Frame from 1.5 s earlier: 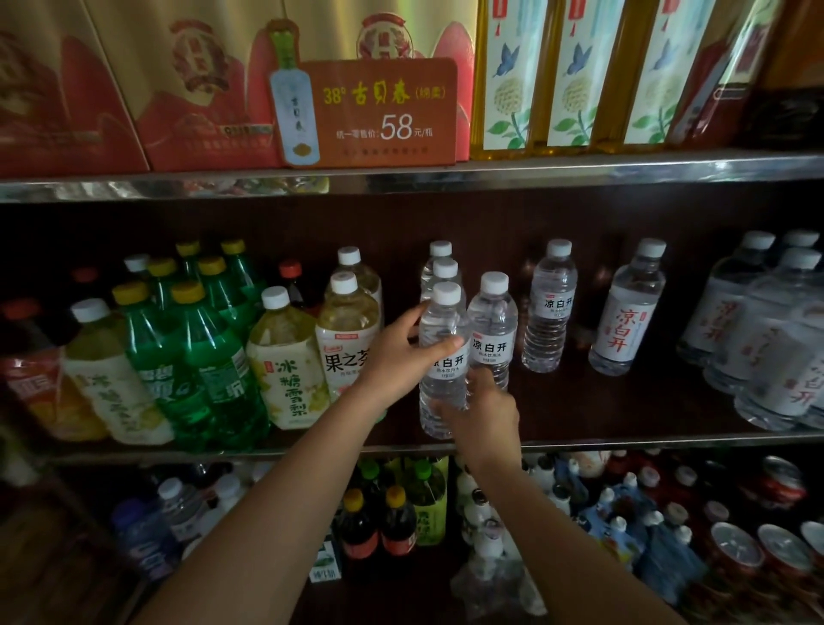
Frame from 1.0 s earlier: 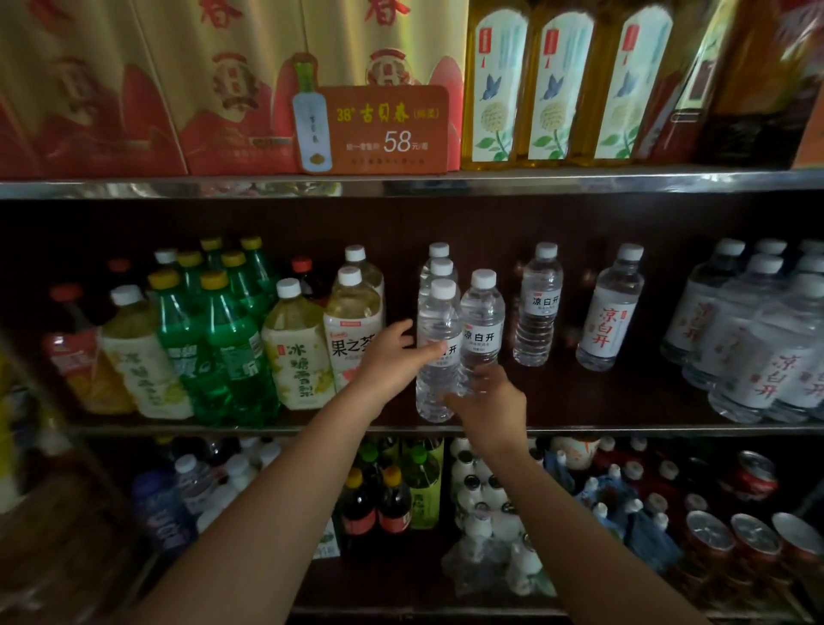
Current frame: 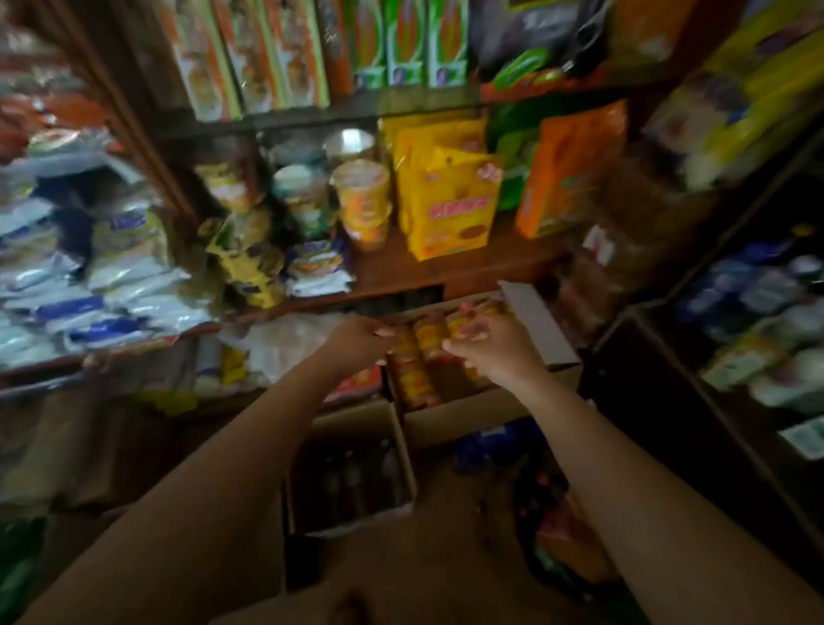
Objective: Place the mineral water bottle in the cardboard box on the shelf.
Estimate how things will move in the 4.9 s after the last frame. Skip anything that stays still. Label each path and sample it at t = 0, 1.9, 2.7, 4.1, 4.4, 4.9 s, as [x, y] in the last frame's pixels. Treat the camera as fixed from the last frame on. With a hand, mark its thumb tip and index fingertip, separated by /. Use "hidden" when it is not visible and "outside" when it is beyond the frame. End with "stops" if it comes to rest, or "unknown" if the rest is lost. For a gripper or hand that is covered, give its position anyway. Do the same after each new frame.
clear water bottle with white label: hidden [351, 468] [361, 393] hidden hidden hidden
left hand: [401, 341]/[400, 349] [358, 449]/[360, 451] [379, 355]/[378, 362] unknown
right hand: [437, 338]/[453, 339] [349, 494]/[353, 481] [345, 420]/[368, 399] unknown

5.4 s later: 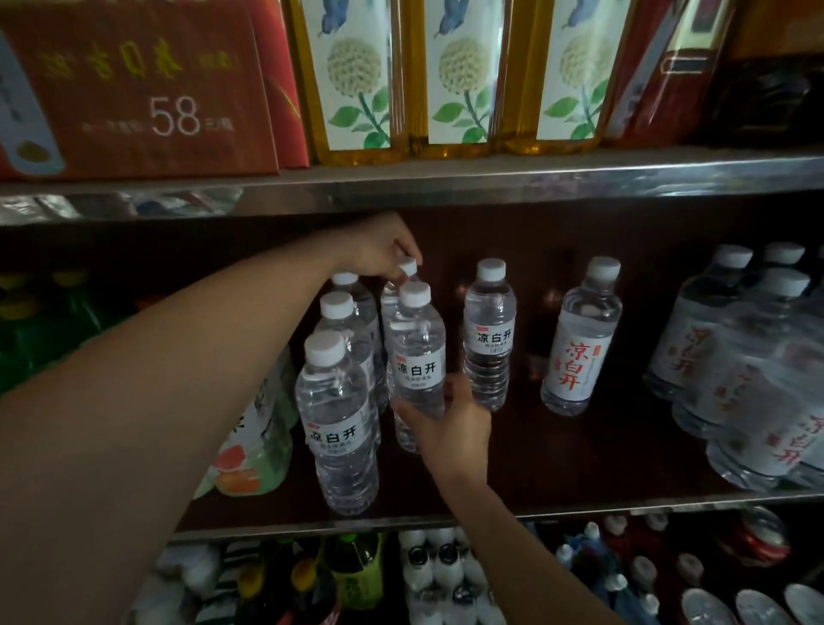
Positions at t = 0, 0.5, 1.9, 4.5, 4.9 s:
clear water bottle with white label: [418, 367] [403, 372] [405, 314] stops
left hand: [405, 283]/[418, 262] [415, 256]/[426, 242] unknown
right hand: [398, 402]/[434, 381] [384, 412]/[421, 384] outside unknown

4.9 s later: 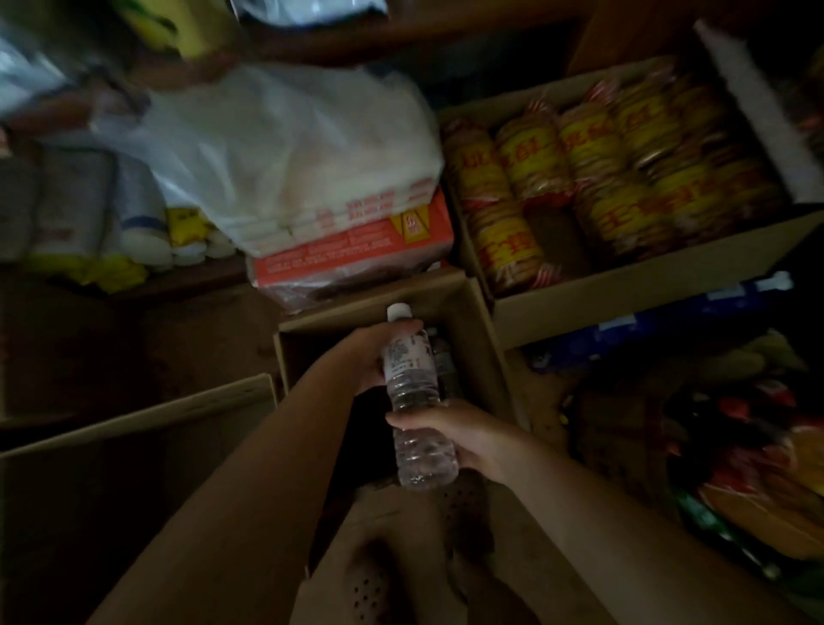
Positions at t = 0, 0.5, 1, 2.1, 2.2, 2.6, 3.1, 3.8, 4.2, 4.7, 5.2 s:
left hand: [426, 325]/[418, 339] outside unknown

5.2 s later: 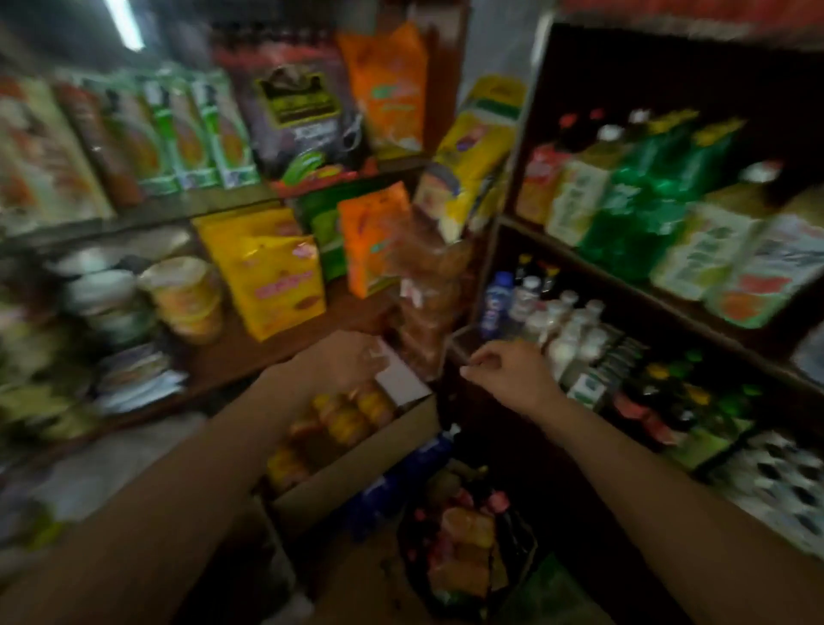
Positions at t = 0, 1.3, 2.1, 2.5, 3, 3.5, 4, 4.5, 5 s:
clear water bottle with white label: hidden [260, 557] [259, 569] [258, 575] [214, 506] [327, 362] [753, 344] outside outside
left hand: [386, 360]/[381, 356] [254, 554]/[259, 548] unknown
right hand: [458, 369]/[468, 369] [254, 584]/[265, 562] unknown

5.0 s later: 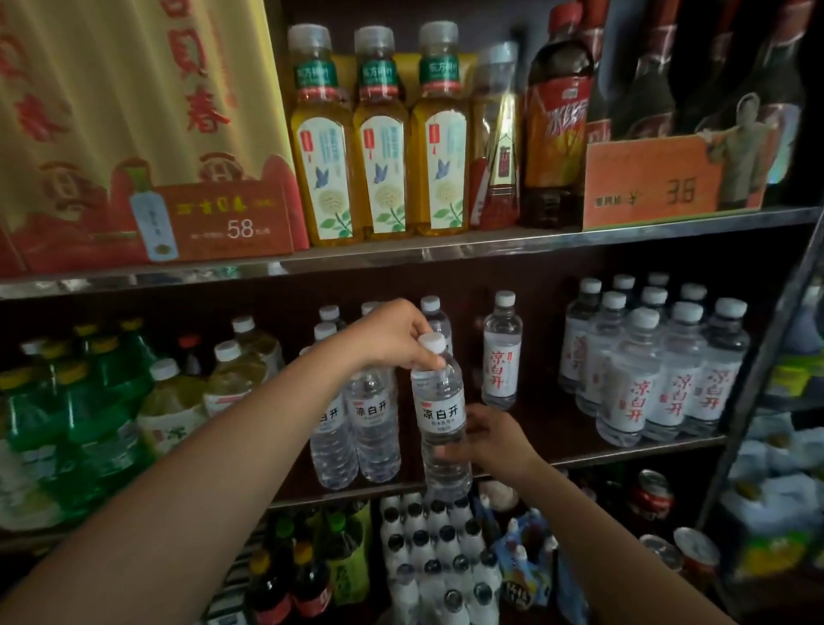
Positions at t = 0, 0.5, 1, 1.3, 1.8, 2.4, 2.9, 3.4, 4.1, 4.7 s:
clear water bottle with white label: [442, 417] [444, 381] [434, 371] [422, 372] [419, 375] [420, 378] [419, 380] [424, 379] [423, 386] [423, 386]
clear water bottle with white label: [436, 322] [436, 322] [423, 313] [401, 323] [411, 318] stops
left hand: [447, 368]/[436, 354] [449, 339]/[442, 321] [437, 336]/[430, 323] [427, 340]/[424, 324] [425, 337]/[420, 319] [424, 328]/[419, 307] [428, 338]/[422, 313] [434, 347]/[425, 314] [436, 350]/[427, 320] outside
right hand: [431, 458]/[445, 426] [433, 410]/[446, 388] [431, 404]/[437, 380] [419, 407]/[425, 382] [420, 410]/[426, 381] [423, 404]/[434, 381] [422, 409]/[433, 383] [420, 413]/[434, 385] [456, 410]/[474, 383] outside

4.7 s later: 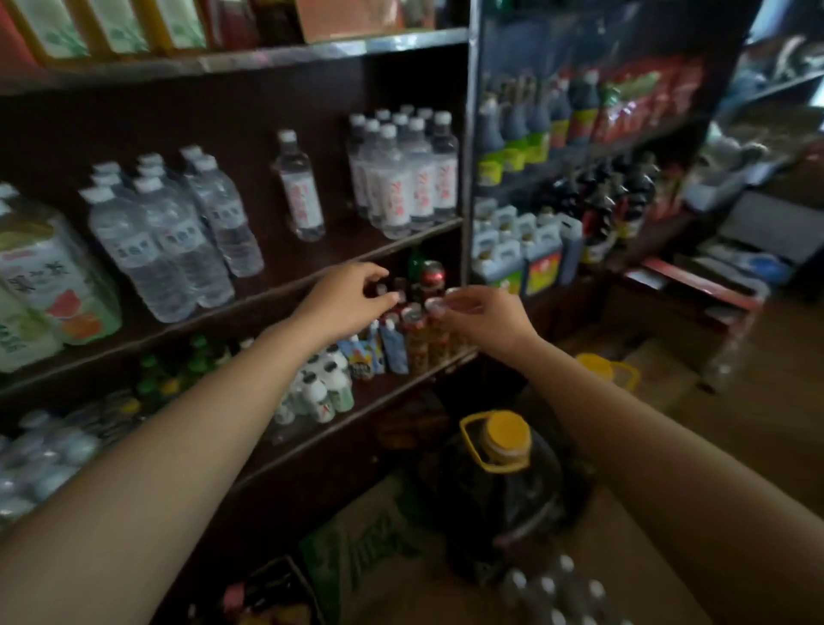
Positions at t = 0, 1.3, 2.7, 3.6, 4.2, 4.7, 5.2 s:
clear water bottle with white label: hidden outside outside [544, 371] [278, 252] [245, 228] [229, 228]
left hand: [400, 296]/[387, 274] outside outside [556, 312]/[542, 310] [276, 204]/[273, 192] [243, 193]/[227, 172] [223, 194]/[208, 175]
right hand: [433, 312]/[443, 304] outside outside [530, 423]/[523, 373] [280, 296]/[290, 271] [242, 260]/[256, 247] [230, 260]/[246, 244]

